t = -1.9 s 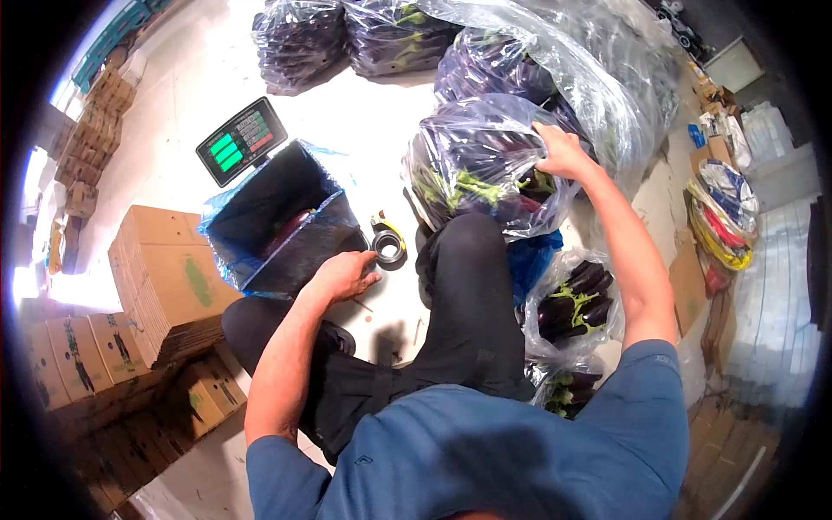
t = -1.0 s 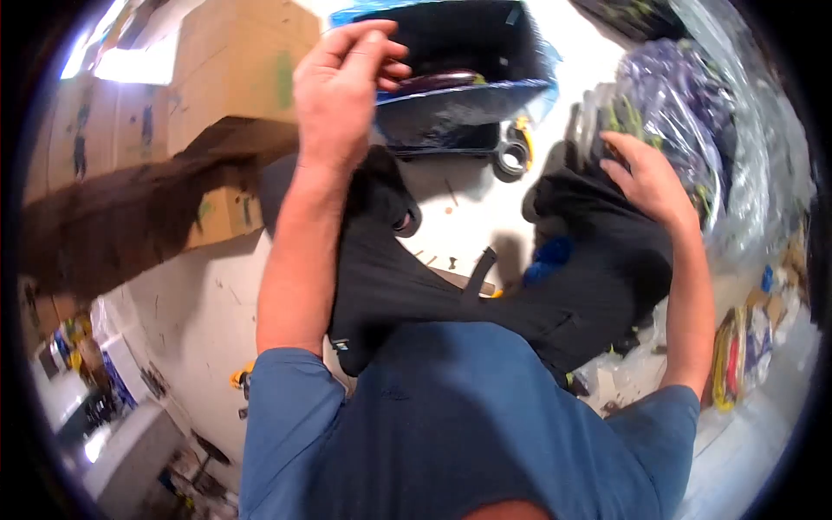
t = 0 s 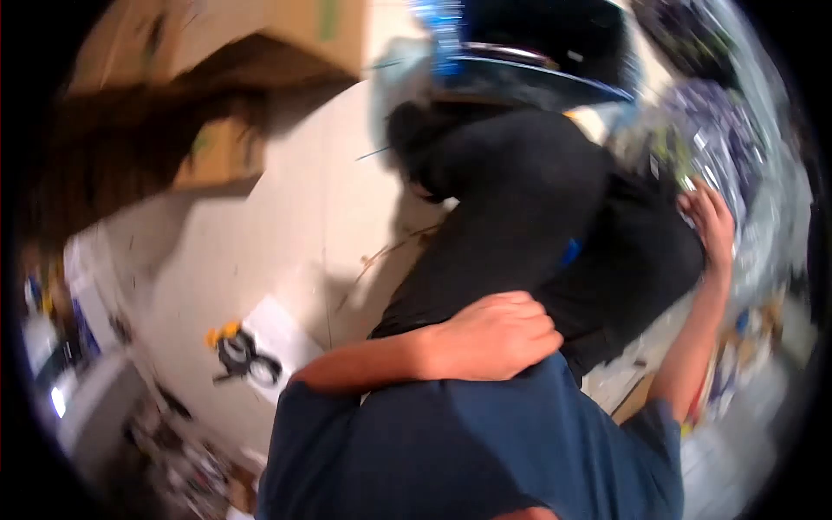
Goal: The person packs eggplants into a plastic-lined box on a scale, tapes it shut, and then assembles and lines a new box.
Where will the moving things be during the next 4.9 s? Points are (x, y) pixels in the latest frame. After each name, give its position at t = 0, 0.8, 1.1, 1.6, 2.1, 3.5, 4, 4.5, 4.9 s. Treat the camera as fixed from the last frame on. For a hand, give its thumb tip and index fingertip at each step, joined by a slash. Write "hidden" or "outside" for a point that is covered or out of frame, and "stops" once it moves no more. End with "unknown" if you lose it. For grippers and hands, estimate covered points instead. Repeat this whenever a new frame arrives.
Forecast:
yellow utility knife: hidden (510, 296) (510, 296) (505, 293) (561, 303) (746, 247) (792, 229) (751, 253) (727, 294)
bundle of blue plastic bags: (569, 252) (569, 252) (610, 275) (630, 284) stops
left hand: (539, 355)/(547, 342) (529, 242)/(529, 236) (467, 253)/(464, 244) (459, 248)/(456, 239) (526, 261)/(529, 244) (577, 287)/(579, 266) (577, 285)/(577, 267) (571, 295)/(569, 274) (580, 298)/(580, 274)
right hand: (702, 194)/(693, 180) (522, 280)/(529, 265) (589, 287)/(599, 281) (498, 290)/(498, 297) (555, 299)/(554, 298) (743, 227)/(740, 231) (785, 203)/(784, 210) (750, 221)/(742, 223) (727, 271)/(721, 273)

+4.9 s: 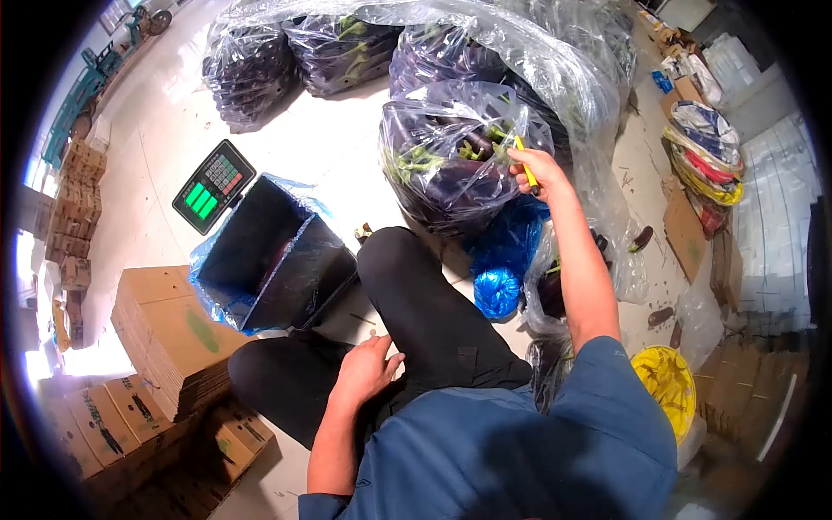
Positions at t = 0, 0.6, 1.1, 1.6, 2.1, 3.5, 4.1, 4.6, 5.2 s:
yellow utility knife: (525, 164) (516, 137) (550, 85) (541, 191) hidden hidden hidden hidden hidden
plump glossy eggplant: hidden hidden hidden hidden hidden hidden hidden (534, 128) (596, 142)
left hand: (402, 357)/(390, 345) (406, 353)/(395, 340) (404, 353)/(394, 343) (406, 353)/(393, 344) (386, 351)/(386, 341) (363, 201)/(369, 200) (370, 219)/(378, 219) (376, 204)/(376, 205) (383, 222)/(375, 194)
right hand: (509, 150)/(513, 157) (495, 124)/(501, 134) (543, 86)/(535, 84) (530, 175)/(532, 188) (462, 330)/(466, 336) (470, 256)/(466, 254) (505, 116)/(501, 112) (530, 144)/(548, 136) (602, 141)/(615, 138)

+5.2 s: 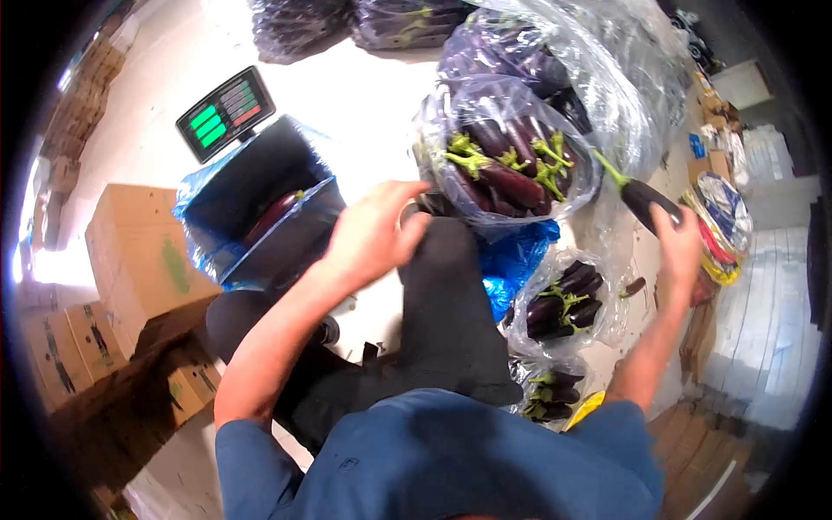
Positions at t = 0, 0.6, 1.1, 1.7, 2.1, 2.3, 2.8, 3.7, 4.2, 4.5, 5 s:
plump glossy eggplant: (649, 204) (362, 225) (332, 204) (234, 288) (281, 284) (299, 284) (315, 271) (292, 228) (368, 253) (335, 272) (262, 234)
slender long-stemmed eggplant: hidden (489, 131) (540, 183) (285, 234) (297, 221) (295, 174) (267, 244) (267, 237) stops
dark purple eggplant: (487, 138) (487, 138) (487, 138) (487, 138) (487, 138) hidden hidden (491, 140) (494, 152) (275, 180) (280, 184)
left hand: (424, 219)/(423, 185) (332, 281)/(327, 216) (328, 263)/(345, 219) (220, 346)/(256, 274) (274, 361)/(298, 284) (293, 363)/(278, 251) (287, 335)/(302, 263) (303, 232)/(313, 224) (362, 323)/(361, 251) (309, 346)/(322, 258) (242, 287)/(253, 233)
right hand: (656, 207)/(666, 207) (499, 172)/(502, 152) (530, 160)/(539, 134) (323, 318)/(304, 272) (314, 314)/(308, 244) (316, 224)/(313, 170) (270, 220)/(259, 221) (490, 159)/(509, 146) (494, 154)/(494, 158) (260, 191)/(267, 171) (250, 184)/(252, 174)

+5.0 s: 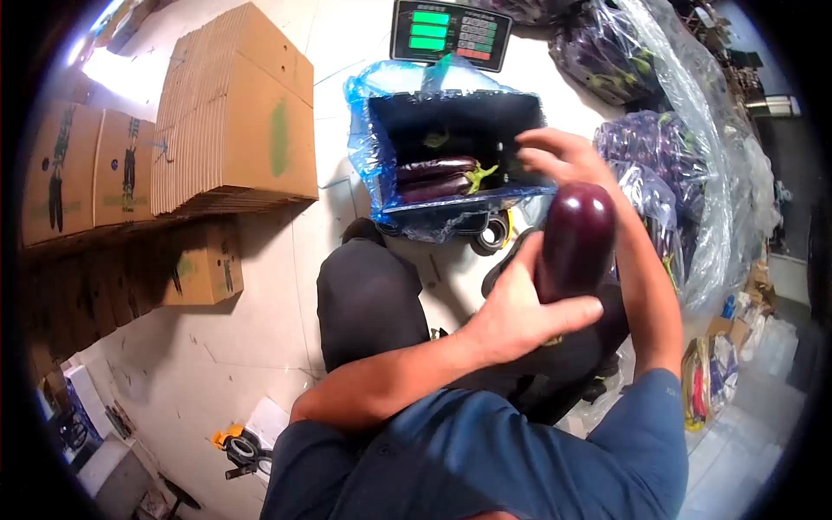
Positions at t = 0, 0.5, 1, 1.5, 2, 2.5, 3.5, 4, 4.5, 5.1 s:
plump glossy eggplant: (576, 243) (576, 221) (490, 136) (482, 142) stops
long purple eggplant: hidden hidden hidden (669, 259) (659, 249) (685, 243) (666, 268) (660, 260) stops
curved reddish-purple eggplant: hidden hidden hidden hidden hidden hidden hidden (674, 251) (691, 274) (692, 223)
left hand: (596, 309)/(576, 238) (593, 292)/(572, 233) (490, 155)/(496, 117) (521, 135)/(514, 113) outside outside (673, 511)/(690, 502) (706, 483)/(723, 472) (692, 516)/(715, 500) (668, 254)/(653, 228)
right hand: (527, 154)/(523, 141) (611, 261)/(619, 248) (620, 268)/(624, 255) (655, 288)/(660, 279) (653, 265)/(662, 263) (683, 283)/(685, 275) (656, 292)/(671, 294) (666, 254)/(670, 246) (695, 301)/(690, 296) (709, 293)/(687, 272)

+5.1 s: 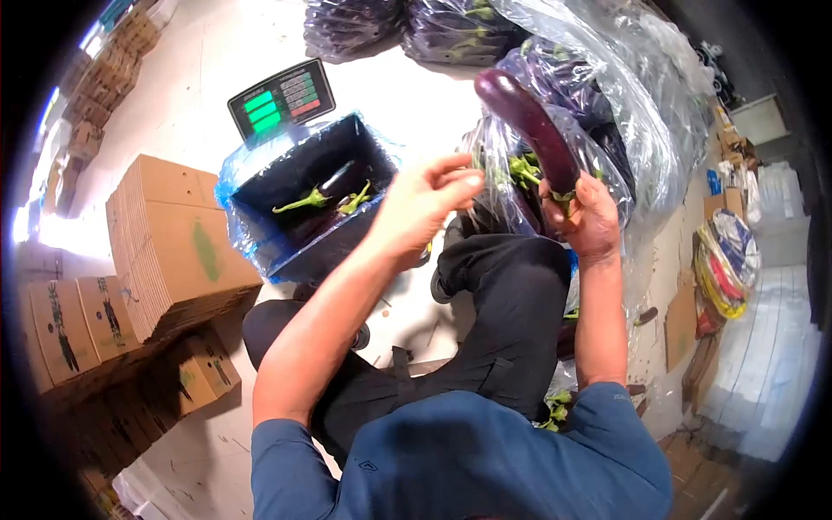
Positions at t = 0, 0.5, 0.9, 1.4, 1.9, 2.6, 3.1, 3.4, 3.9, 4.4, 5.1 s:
curved reddish-purple eggplant: (533, 126) (496, 161) (520, 190) (613, 188) (556, 182) stops
thick purple eggplant: hidden hidden hidden hidden (588, 159) (616, 180) (359, 77) (326, 152) (345, 187) (338, 199) (338, 199)
left hand: (479, 179)/(471, 163) (505, 179)/(510, 166) (530, 204)/(527, 194) (529, 234)/(526, 229) (526, 234)/(523, 233) (531, 235)/(526, 232) (389, 72)/(371, 70) (315, 182)/(300, 167) (334, 205)/(340, 178) (289, 173)/(290, 152) (304, 267)/(294, 251)
right hand: (585, 184)/(549, 179) (524, 223)/(528, 193) (537, 239)/(550, 207) (614, 212)/(625, 207) (597, 177)/(600, 176) (642, 188)/(637, 192) (518, 130)/(504, 107) (421, 187)/(420, 162) (420, 184)/(417, 162) (437, 229)/(441, 213) (386, 215)/(385, 208)

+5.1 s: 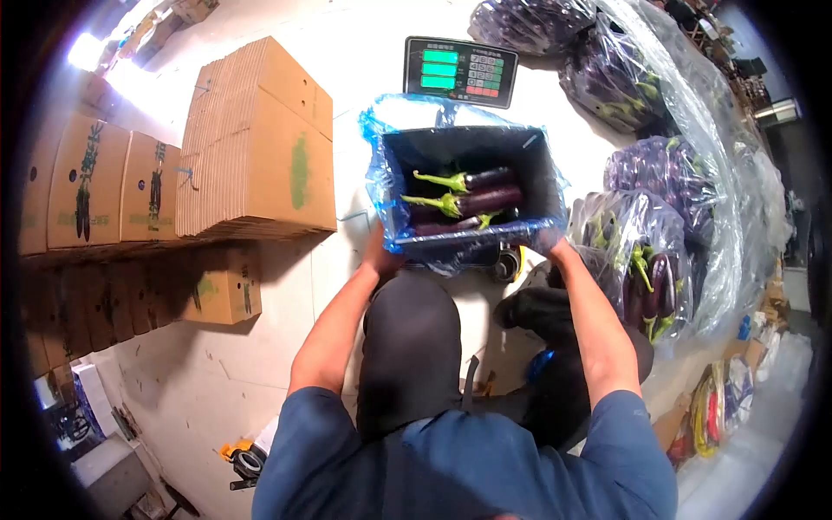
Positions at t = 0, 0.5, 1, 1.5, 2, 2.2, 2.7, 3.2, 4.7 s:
blue plastic liner bag: (462, 182) (474, 176) (471, 167) (455, 156) (451, 159) (452, 157) (440, 148) (479, 162) (462, 187)
left hand: (412, 246)/(406, 224) (419, 210)/(416, 202) (422, 60)/(407, 43) (539, 235)/(525, 230) (524, 201)/(500, 147) (516, 214)/(522, 203) (504, 221)/(504, 213) (494, 208)/(500, 205) (429, 69)/(431, 64)
right hand: (513, 237)/(513, 229) (566, 195)/(563, 193) (543, 125)/(534, 123) (546, 148)/(525, 154) (527, 194)/(519, 190) (521, 214)/(517, 215) (442, 146)/(447, 127) (549, 151)/(545, 144) (496, 162)/(498, 175)

